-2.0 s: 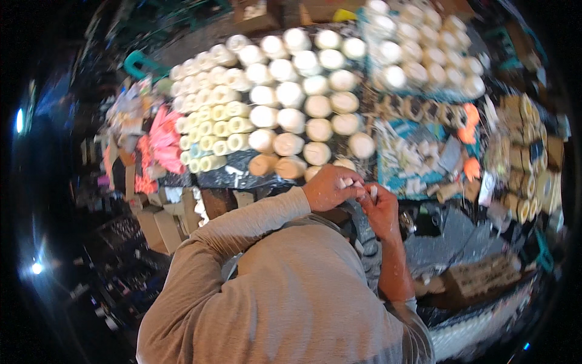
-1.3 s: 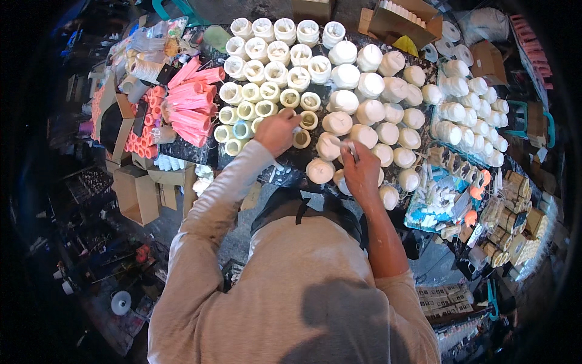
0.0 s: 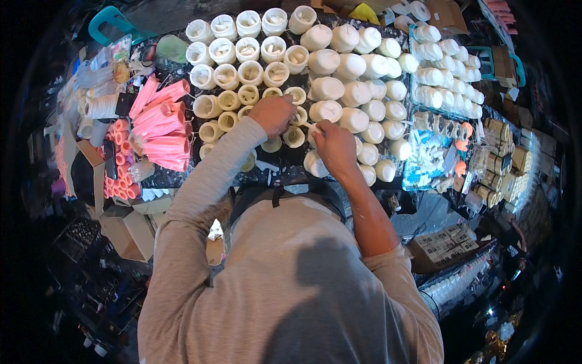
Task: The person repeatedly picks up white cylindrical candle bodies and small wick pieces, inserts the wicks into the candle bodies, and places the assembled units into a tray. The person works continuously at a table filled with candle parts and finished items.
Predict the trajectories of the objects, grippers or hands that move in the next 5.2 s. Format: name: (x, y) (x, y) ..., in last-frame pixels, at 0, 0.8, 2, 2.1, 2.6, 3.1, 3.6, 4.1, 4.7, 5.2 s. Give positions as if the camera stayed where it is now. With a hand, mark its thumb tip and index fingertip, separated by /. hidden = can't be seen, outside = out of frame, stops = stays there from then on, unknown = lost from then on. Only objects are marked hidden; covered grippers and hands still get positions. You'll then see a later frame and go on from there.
short white wax stick: (316, 129) (299, 116) hidden hidden hidden hidden hidden hidden hidden hidden
bunch of small white wax pieces: hidden hidden hidden hidden hidden (297, 184) (256, 154) hidden hidden hidden
short white wax stick: hidden hidden hidden hidden hidden (316, 176) (314, 127) (310, 119) (283, 122) hidden
left hand: (285, 120)/(287, 115) (287, 117)/(290, 111) (288, 126)/(291, 109) (293, 136)/(295, 119) (315, 164)/(316, 153) (310, 187)/(310, 178) (272, 154)/(269, 160) (282, 126)/(276, 124) (268, 134)/(267, 125) (273, 153)/(272, 132)
right hand: (316, 133)/(318, 126) (302, 126)/(305, 123) (302, 150)/(301, 137) (298, 161)/(300, 150) (310, 190)/(309, 180) (320, 180)/(317, 176) (320, 133)/(321, 126) (313, 123)/(317, 115) (285, 126)/(287, 117) (275, 156)/(273, 145)

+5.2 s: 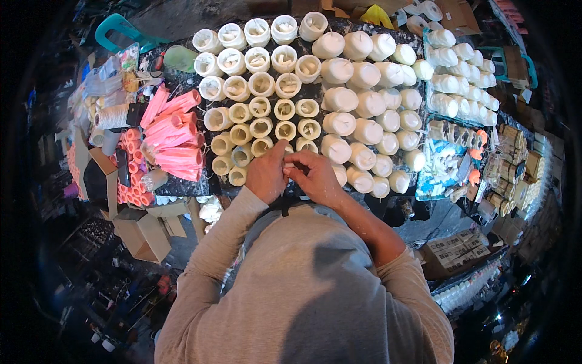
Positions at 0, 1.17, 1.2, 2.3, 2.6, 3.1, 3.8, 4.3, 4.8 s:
left hand: (286, 166)/(285, 145) (282, 142)/(286, 135) (281, 140)/(285, 134) (277, 131)/(281, 125) (277, 127)/(283, 121) (280, 129)/(283, 120) (283, 139)/(282, 134) (277, 127)/(282, 124) (276, 126)/(284, 122)
right hand: (287, 170)/(286, 159) (312, 149)/(314, 146) (312, 148)/(314, 143) (296, 141)/(293, 129) (299, 140)/(292, 122) (290, 128)/(292, 119) (314, 138)/(316, 128) (292, 140)/(294, 137) (292, 143)/(291, 137)

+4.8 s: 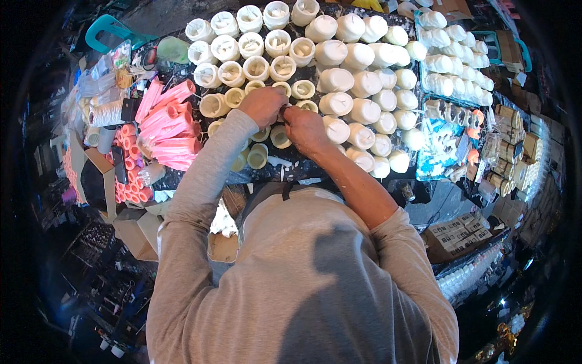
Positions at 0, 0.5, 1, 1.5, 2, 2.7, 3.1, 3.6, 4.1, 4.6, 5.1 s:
bunch of short white wax sticks: hidden hidden hidden hidden hidden (426, 163) (425, 160) (424, 156) (420, 156) (415, 155) (413, 160)
left hand: (273, 110)/(280, 106) (273, 110)/(272, 108) (284, 161)/(284, 153) (343, 184)/(343, 174) (427, 174)/(423, 161) (431, 152)/(430, 155) (424, 163)/(420, 162) (432, 147)/(430, 151) (432, 151)/(429, 150) (423, 162)/(420, 161) (422, 168)/(418, 167)
right hand: (289, 126)/(288, 120) (296, 135)/(293, 125) (437, 158)/(439, 160) (432, 143)/(434, 145) (443, 160)/(441, 159) (428, 169)/(430, 165) (438, 166)/(440, 170) (440, 144)/(444, 137) (430, 158)/(429, 155) (427, 124)/(427, 120) (418, 128)/(421, 123)

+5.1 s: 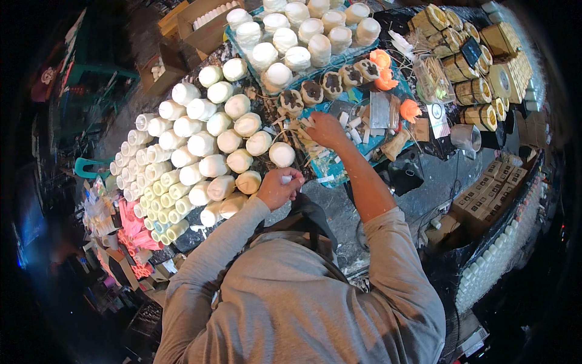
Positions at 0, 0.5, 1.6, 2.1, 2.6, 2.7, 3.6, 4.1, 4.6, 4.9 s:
bunch of short white wax sticks: (286, 179) (277, 186) (250, 205) (213, 221) (171, 237) (169, 235) hidden hidden hidden (164, 203)
bunch of white wax pieces: hidden hidden hidden (228, 208) (189, 223) (187, 221) (166, 202) (167, 198) (166, 200) (173, 200)
left hand: (303, 180)/(302, 181) (292, 188)/(292, 189) (262, 202)/(265, 203) (220, 219)/(221, 210) (174, 233)/(179, 232) (169, 230)/(171, 226) (168, 213)/(163, 204) (166, 208)/(162, 203) (170, 214)/(165, 210) (165, 204)/(165, 202)
right hand: (309, 130)/(312, 122) (306, 134)/(307, 125) (309, 120)/(311, 112) (228, 220)/(224, 214) (186, 230)/(187, 227) (183, 225)/(185, 224) (164, 207)/(165, 200) (165, 202)/(167, 197) (164, 206)/(165, 198) (169, 209)/(172, 204)

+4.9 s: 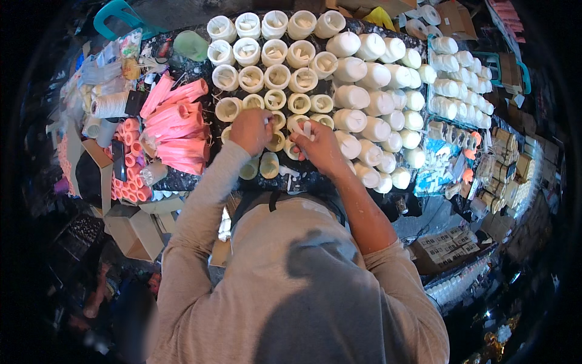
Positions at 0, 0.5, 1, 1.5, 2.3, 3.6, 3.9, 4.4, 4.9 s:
bunch of short white wax sticks: (267, 120) (262, 124) (269, 137) (271, 137) (266, 122) (267, 169) (260, 173) (262, 166) hidden
bunch of white wax pieces: (305, 129) (304, 123) (280, 123) (288, 116) (299, 127) (290, 164) (304, 166) (305, 173) (290, 134)
left hand: (270, 124)/(268, 120) (270, 125)/(267, 123) (274, 134)/(273, 133) (275, 135)/(273, 132) (269, 126)/(268, 121) (280, 171)/(277, 167) (273, 177)/(270, 173) (280, 167)/(281, 166) (274, 126)/(273, 120)
right hand: (292, 137)/(292, 131) (290, 129)/(292, 126) (284, 130)/(282, 119) (290, 124)/(292, 116) (290, 122)/(290, 117) (286, 164)/(286, 163) (292, 164)/(292, 166) (293, 169)/(291, 158) (289, 137)/(291, 130)

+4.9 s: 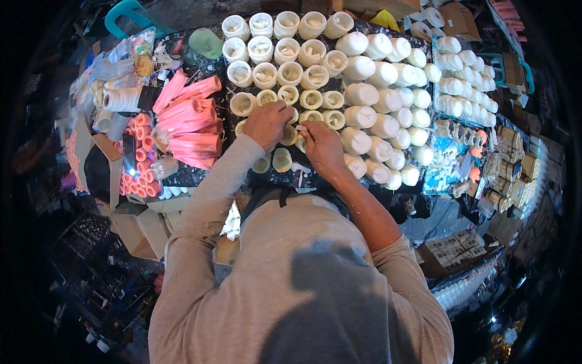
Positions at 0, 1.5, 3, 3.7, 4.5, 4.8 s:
bunch of short white wax sticks: hidden hidden hidden (286, 149) (278, 149) (296, 136)
bunch of white wax pieces: (302, 129) hidden (320, 123) (319, 146) hidden hidden
left hand: (287, 122)/(286, 116) (280, 114)/(285, 110) (301, 120)/(301, 117) (300, 153)/(302, 155) (291, 149)/(290, 150) (302, 138)/(305, 132)
right hand: (302, 132)/(303, 125) (292, 125)/(293, 117) (319, 123)/(322, 123) (314, 145)/(311, 145) (312, 145)/(314, 137) (314, 144)/(313, 140)

